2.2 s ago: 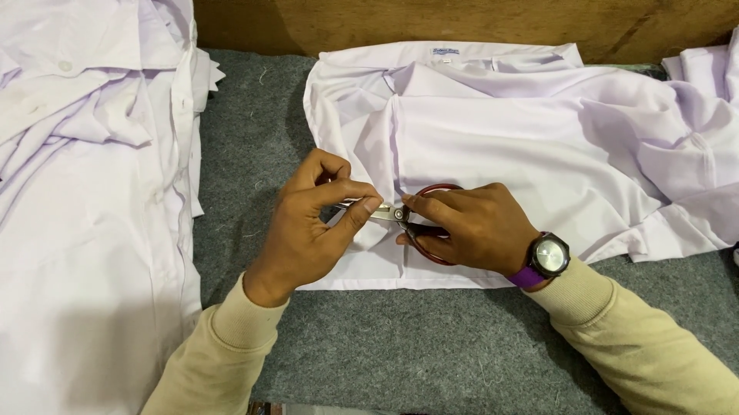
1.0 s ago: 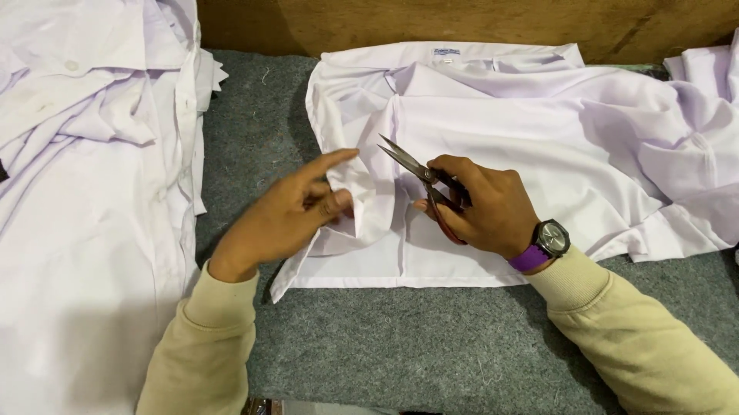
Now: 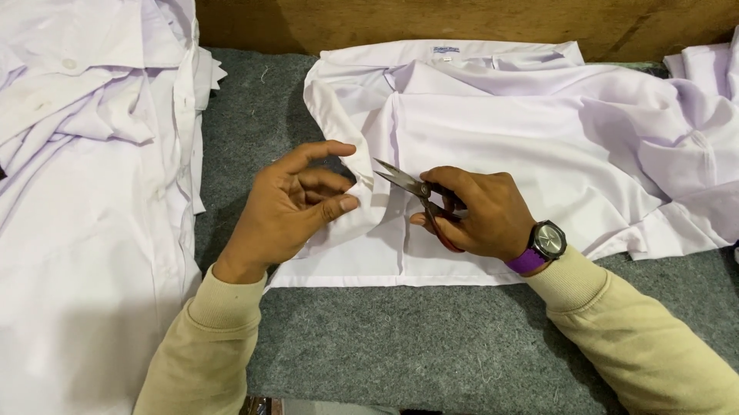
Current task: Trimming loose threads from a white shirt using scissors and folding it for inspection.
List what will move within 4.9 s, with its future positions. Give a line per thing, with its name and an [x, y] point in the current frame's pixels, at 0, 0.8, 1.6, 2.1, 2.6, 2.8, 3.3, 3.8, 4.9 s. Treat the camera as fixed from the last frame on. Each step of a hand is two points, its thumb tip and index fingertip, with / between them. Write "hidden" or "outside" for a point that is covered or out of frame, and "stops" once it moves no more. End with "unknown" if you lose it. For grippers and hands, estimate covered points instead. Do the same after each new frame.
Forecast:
white collared shirt: [497, 159] [497, 158] [500, 158] [500, 159] [498, 159] [497, 159] [498, 156] [496, 157] [466, 184]
red-handled scissors: [427, 195] [420, 211] [418, 212] [417, 213] [412, 200] [413, 197] [416, 192] [411, 193] [505, 136]
left hand: [353, 203]/[350, 149] [374, 242]/[379, 161] [372, 231]/[372, 168] [379, 223]/[375, 190] [355, 206]/[342, 142] [351, 201]/[338, 139] [355, 198]/[352, 157] [353, 189]/[345, 153] [316, 176]/[322, 119]
right hand: [420, 210]/[425, 174] [403, 229]/[414, 187] [400, 232]/[411, 192] [399, 235]/[408, 193] [399, 216]/[404, 179] [406, 216]/[407, 177] [403, 209]/[410, 169] [403, 211]/[408, 172] [479, 159]/[485, 107]

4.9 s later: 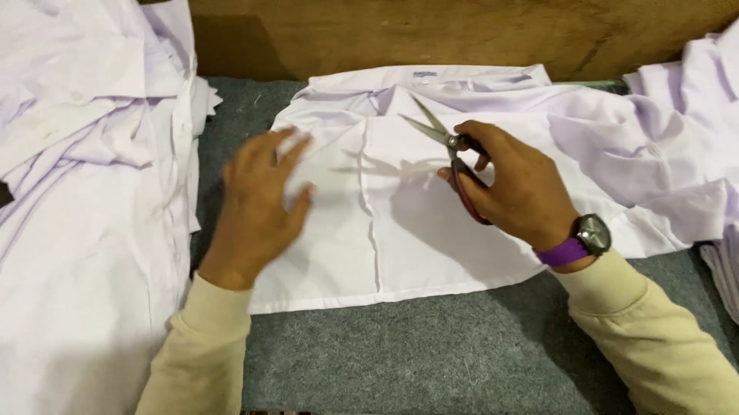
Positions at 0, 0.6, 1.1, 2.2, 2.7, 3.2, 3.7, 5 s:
white collared shirt: [445, 194] [445, 210] [446, 236] [423, 214] [442, 191] [439, 190] [441, 206] [432, 231]
red-handled scissors: [456, 146] outside [708, 306] outside stops
left hand: [305, 191]/[309, 138] [338, 327]/[342, 332] [383, 218]/[377, 174] [334, 76]/[333, 88] [312, 37]/[319, 39] [324, 31]/[314, 27] [364, 91]/[332, 62] [421, 105]/[383, 131]
right hand: [454, 171]/[456, 124] [726, 331]/[731, 284] [676, 325]/[719, 316] [539, 71]/[540, 65] [607, 3]/outside [592, 13]/[599, 3] [584, 44]/[591, 27] [448, 96]/[481, 120]

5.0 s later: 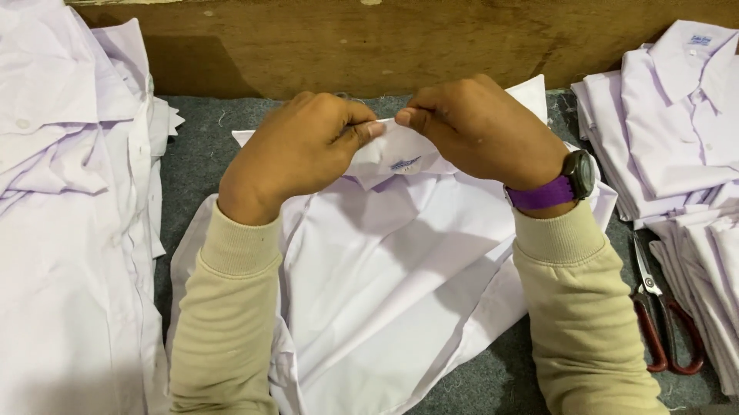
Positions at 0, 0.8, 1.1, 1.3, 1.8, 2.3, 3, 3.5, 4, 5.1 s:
white collared shirt: [393, 248] [389, 247] [389, 246] [391, 236] [385, 218] [392, 220] [390, 232] [390, 232] [390, 235] [391, 242]
left hand: [376, 125]/[339, 151] [375, 125]/[302, 138] [368, 158]/[341, 143] [314, 105]/[302, 90] [252, 34]/[241, 55] [293, 101]/[272, 110] [280, 125]/[279, 117] [276, 119]/[266, 97] [262, 120]/[282, 91] [353, 125]/[359, 127]
right hand: [401, 115]/[434, 137] [399, 102]/[448, 122] [394, 108]/[463, 122] [411, 96]/[480, 105] [498, 46]/[503, 64] [476, 71]/[474, 57] [476, 110]/[473, 98] [477, 99]/[482, 86] [474, 116]/[471, 93] [390, 149]/[390, 131]

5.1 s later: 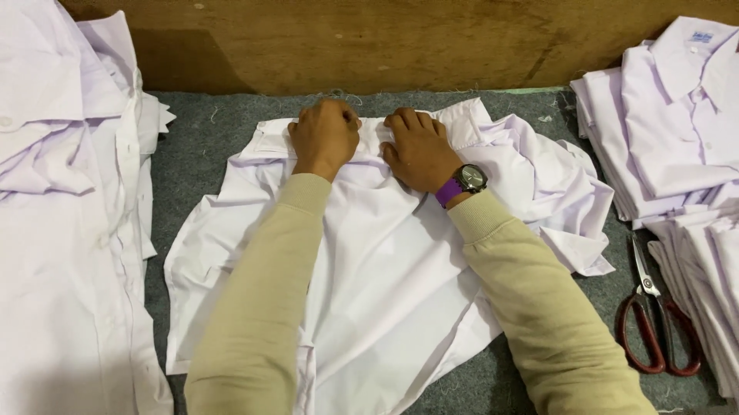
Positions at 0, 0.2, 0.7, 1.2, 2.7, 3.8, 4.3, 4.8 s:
left hand: [349, 123]/[355, 125] [309, 112]/[320, 100] [335, 122]/[341, 85] [341, 125]/[353, 106] [268, 130]/[266, 144] [271, 138]/[267, 115] [283, 129]/[275, 113] [318, 143]/[320, 119]
right hand: [387, 147]/[387, 128] [387, 147]/[387, 127] [387, 147]/[387, 128] [387, 146]/[387, 127] [482, 72]/[477, 82] [466, 100]/[480, 97] [463, 106]/[464, 96] [419, 128]/[410, 118]

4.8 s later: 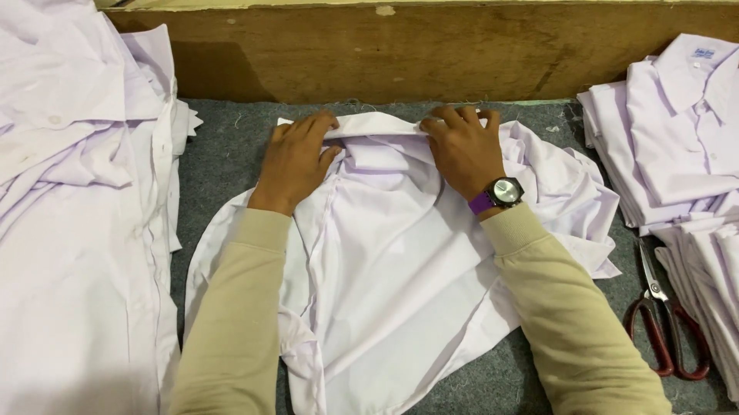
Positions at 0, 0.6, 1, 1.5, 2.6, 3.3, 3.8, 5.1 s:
white collared shirt: [398, 244] [400, 248] [399, 249] [400, 248] [404, 234] [405, 234] [405, 229] [400, 244]
left hand: [336, 147]/[339, 126] [377, 141]/[381, 142] [372, 143]/[380, 134] [325, 126]/[323, 141] [279, 101]/[274, 92] [283, 104]/[277, 104] [278, 95]/[274, 100] [370, 115]/[376, 100]
right hand: [432, 135]/[424, 125] [398, 138]/[392, 134] [398, 135]/[391, 130] [429, 119]/[432, 119] [492, 100]/[499, 90] [501, 91]/[512, 99] [518, 77]/[516, 79] [421, 113]/[428, 102]

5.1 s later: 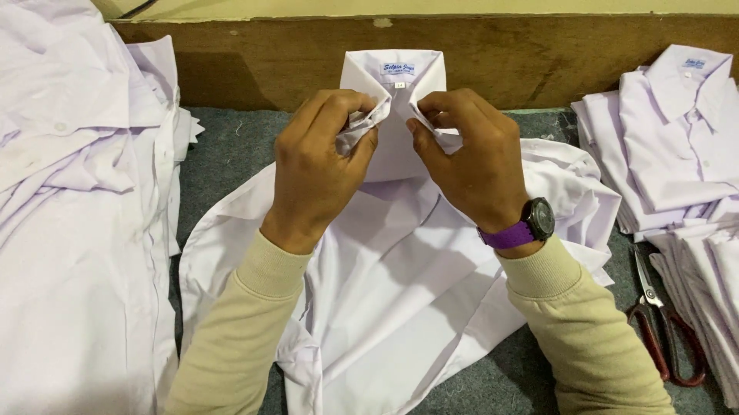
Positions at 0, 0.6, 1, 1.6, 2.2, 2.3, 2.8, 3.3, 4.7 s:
white collared shirt: [395, 248] [396, 252] [397, 253] [393, 260] [395, 267] [394, 267] [397, 266] [398, 249] [407, 239]
left hand: [365, 123]/[371, 109] [387, 131]/[398, 139] [346, 113]/[327, 65] [368, 137]/[365, 120] [376, 162]/[367, 162] [364, 152]/[361, 160] [359, 147]/[371, 140] [314, 121]/[321, 111] [316, 124]/[299, 99]
right hand: [416, 121]/[422, 110] [407, 123]/[409, 109] [399, 147]/[398, 137] [400, 148]/[398, 136] [400, 153]/[411, 147] [400, 152]/[415, 151] [418, 153]/[427, 144] [458, 128]/[472, 126] [529, 83]/[542, 66]

